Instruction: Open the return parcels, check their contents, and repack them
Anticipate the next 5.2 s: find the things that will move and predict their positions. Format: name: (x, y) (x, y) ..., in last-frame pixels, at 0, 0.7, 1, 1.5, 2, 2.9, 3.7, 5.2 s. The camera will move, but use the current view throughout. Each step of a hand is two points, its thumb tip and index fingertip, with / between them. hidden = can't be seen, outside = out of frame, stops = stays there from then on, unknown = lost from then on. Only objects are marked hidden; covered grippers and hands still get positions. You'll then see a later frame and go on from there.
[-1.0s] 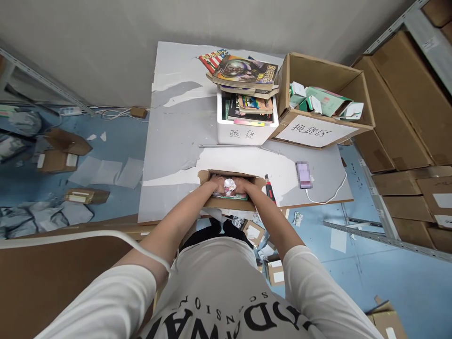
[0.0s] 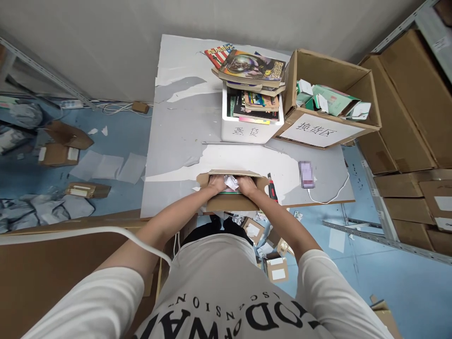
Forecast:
small brown cardboard mailer box: (232, 193) (232, 193) (232, 193) (232, 193) (232, 193) (229, 176) (229, 148) (228, 148)
crumpled white packing paper: (231, 183) (232, 175) (176, 168) (172, 187) (181, 187) stops
green and white product box: (230, 193) (230, 193) (230, 193) (230, 193) (221, 186) (228, 173) (252, 186) (248, 187)
right hand: (238, 188)/(235, 184) (241, 175)/(241, 172) (190, 171)/(186, 165) (174, 187)/(178, 162) (226, 190)/(218, 184) (231, 182)/(225, 169) (251, 193)/(253, 181) (254, 192)/(242, 184)

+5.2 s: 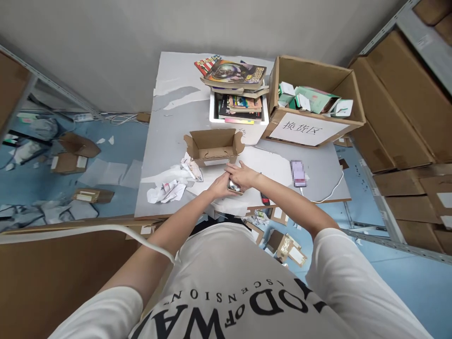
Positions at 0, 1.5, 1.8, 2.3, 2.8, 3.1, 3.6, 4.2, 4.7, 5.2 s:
green and white product box: (234, 185) (208, 174) stops
light blue bottle: hidden (237, 186) (240, 189) (240, 187) (234, 178) (232, 181) (232, 193) (229, 194) (228, 198) (229, 200)
left hand: (238, 196)/(234, 176) (222, 193)/(224, 191) (235, 215)/(233, 196) (234, 212)/(233, 196) (234, 203)/(227, 190) (233, 206)/(226, 196) (216, 201)/(237, 207) (224, 225)/(220, 203) (224, 232)/(220, 204) (214, 219)/(228, 211)
right hand: (240, 190)/(229, 182) (251, 181)/(238, 171) (252, 173)/(238, 163) (252, 166)/(240, 158) (243, 156)/(244, 153) (242, 159)/(243, 156) (256, 162)/(247, 159) (238, 161)/(242, 164) (239, 159)/(242, 164) (249, 173)/(243, 164)

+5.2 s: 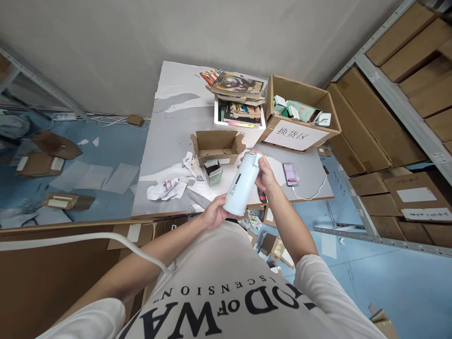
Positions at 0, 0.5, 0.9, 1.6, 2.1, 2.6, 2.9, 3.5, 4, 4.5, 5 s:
green and white product box: (213, 171) (213, 171) (210, 171) (213, 172) (211, 172) (211, 172) (218, 174) (216, 172) (253, 142) (292, 85) (281, 91)
light blue bottle: (242, 185) (240, 179) (221, 155) hidden hidden hidden (217, 173) hidden hidden hidden hidden
left hand: (230, 201)/(239, 197) (226, 193)/(228, 186) (220, 180)/(202, 158) (218, 179)/(212, 164) (215, 180)/(208, 160) (212, 181)/(209, 166) (218, 183)/(216, 170) (217, 182)/(209, 157) (216, 182)/(207, 163) (208, 187)/(203, 179) (205, 192)/(201, 187)
right hand: (261, 159)/(253, 154) (259, 162)/(260, 153) (235, 152)/(241, 137) (208, 178)/(211, 166) (204, 183)/(209, 165) (207, 185)/(211, 164) (221, 182)/(221, 175) (214, 184)/(208, 171) (262, 143)/(261, 127) (300, 81)/(314, 73) (279, 97)/(292, 86)

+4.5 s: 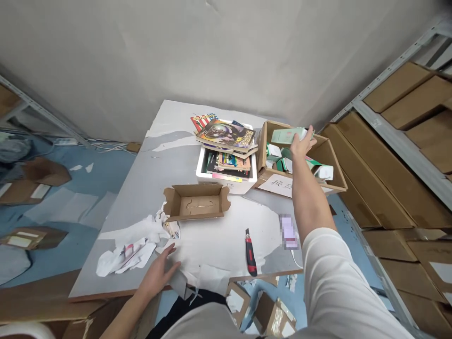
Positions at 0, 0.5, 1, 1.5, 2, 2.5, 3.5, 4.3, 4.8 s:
small brown cardboard mailer box: (196, 202) (196, 202) (198, 203) (203, 244) (204, 246) (204, 249) (205, 248) (200, 248) (198, 247)
green and white product box: (287, 137) (276, 140) stops
red and black utility knife: (250, 253) (250, 253) (250, 253) (250, 253) (250, 253) (250, 253) (248, 245) (199, 251) (201, 249)
left hand: (178, 261)/(175, 245) (172, 269)/(172, 257) (179, 231)/(174, 213) (175, 245)/(178, 233) (179, 243)/(181, 235) (175, 275)/(178, 255) (198, 267)/(204, 259) stops
right hand: (296, 134)/(311, 127) (273, 146)/(288, 135) (224, 222)/(225, 209) (230, 246)/(230, 242) (230, 247)/(229, 240) (228, 270)/(229, 263) (243, 244)/(243, 245) (212, 260)/(195, 251) (208, 257)/(191, 250)

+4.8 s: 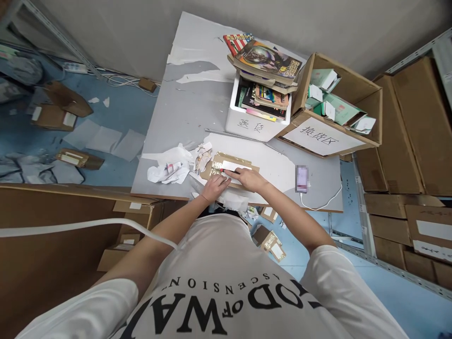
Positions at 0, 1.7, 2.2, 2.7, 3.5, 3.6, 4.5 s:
crumpled white packing paper: (177, 166) (177, 166) (177, 166) (188, 162) (182, 154) (194, 156) (197, 157)
red and black utility knife: (232, 172) (273, 185) (273, 189) stops
left hand: (227, 186)/(231, 181) (226, 190)/(233, 183) (222, 190)/(228, 181) (185, 185)/(178, 157) (183, 155)/(173, 148) (200, 160)/(184, 148) (204, 164)/(202, 161)
right hand: (239, 179)/(225, 171) (272, 194)/(275, 186) unknown

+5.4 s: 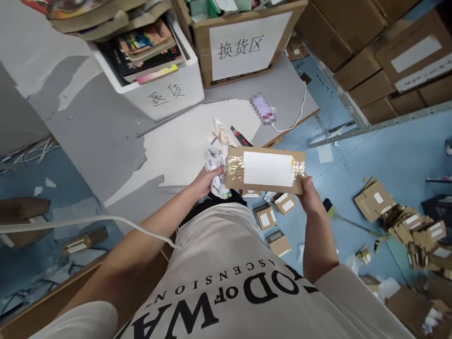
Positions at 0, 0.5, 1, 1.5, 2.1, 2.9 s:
small brown cardboard mailer box: (266, 170) (286, 192) (274, 185) hidden hidden hidden
crumpled white packing paper: (218, 160) (265, 176) (253, 167) hidden hidden hidden
left hand: (226, 169)/(226, 163) (264, 172)/(267, 179) (264, 166)/(259, 168) (215, 150)/(217, 150) (130, 232)/(132, 224) (147, 335)/(156, 321)
right hand: (309, 177)/(291, 168) (297, 201)/(295, 201) (294, 188)/(300, 188) (250, 141)/(257, 131) (169, 168)/(164, 156) (118, 297)/(118, 292)

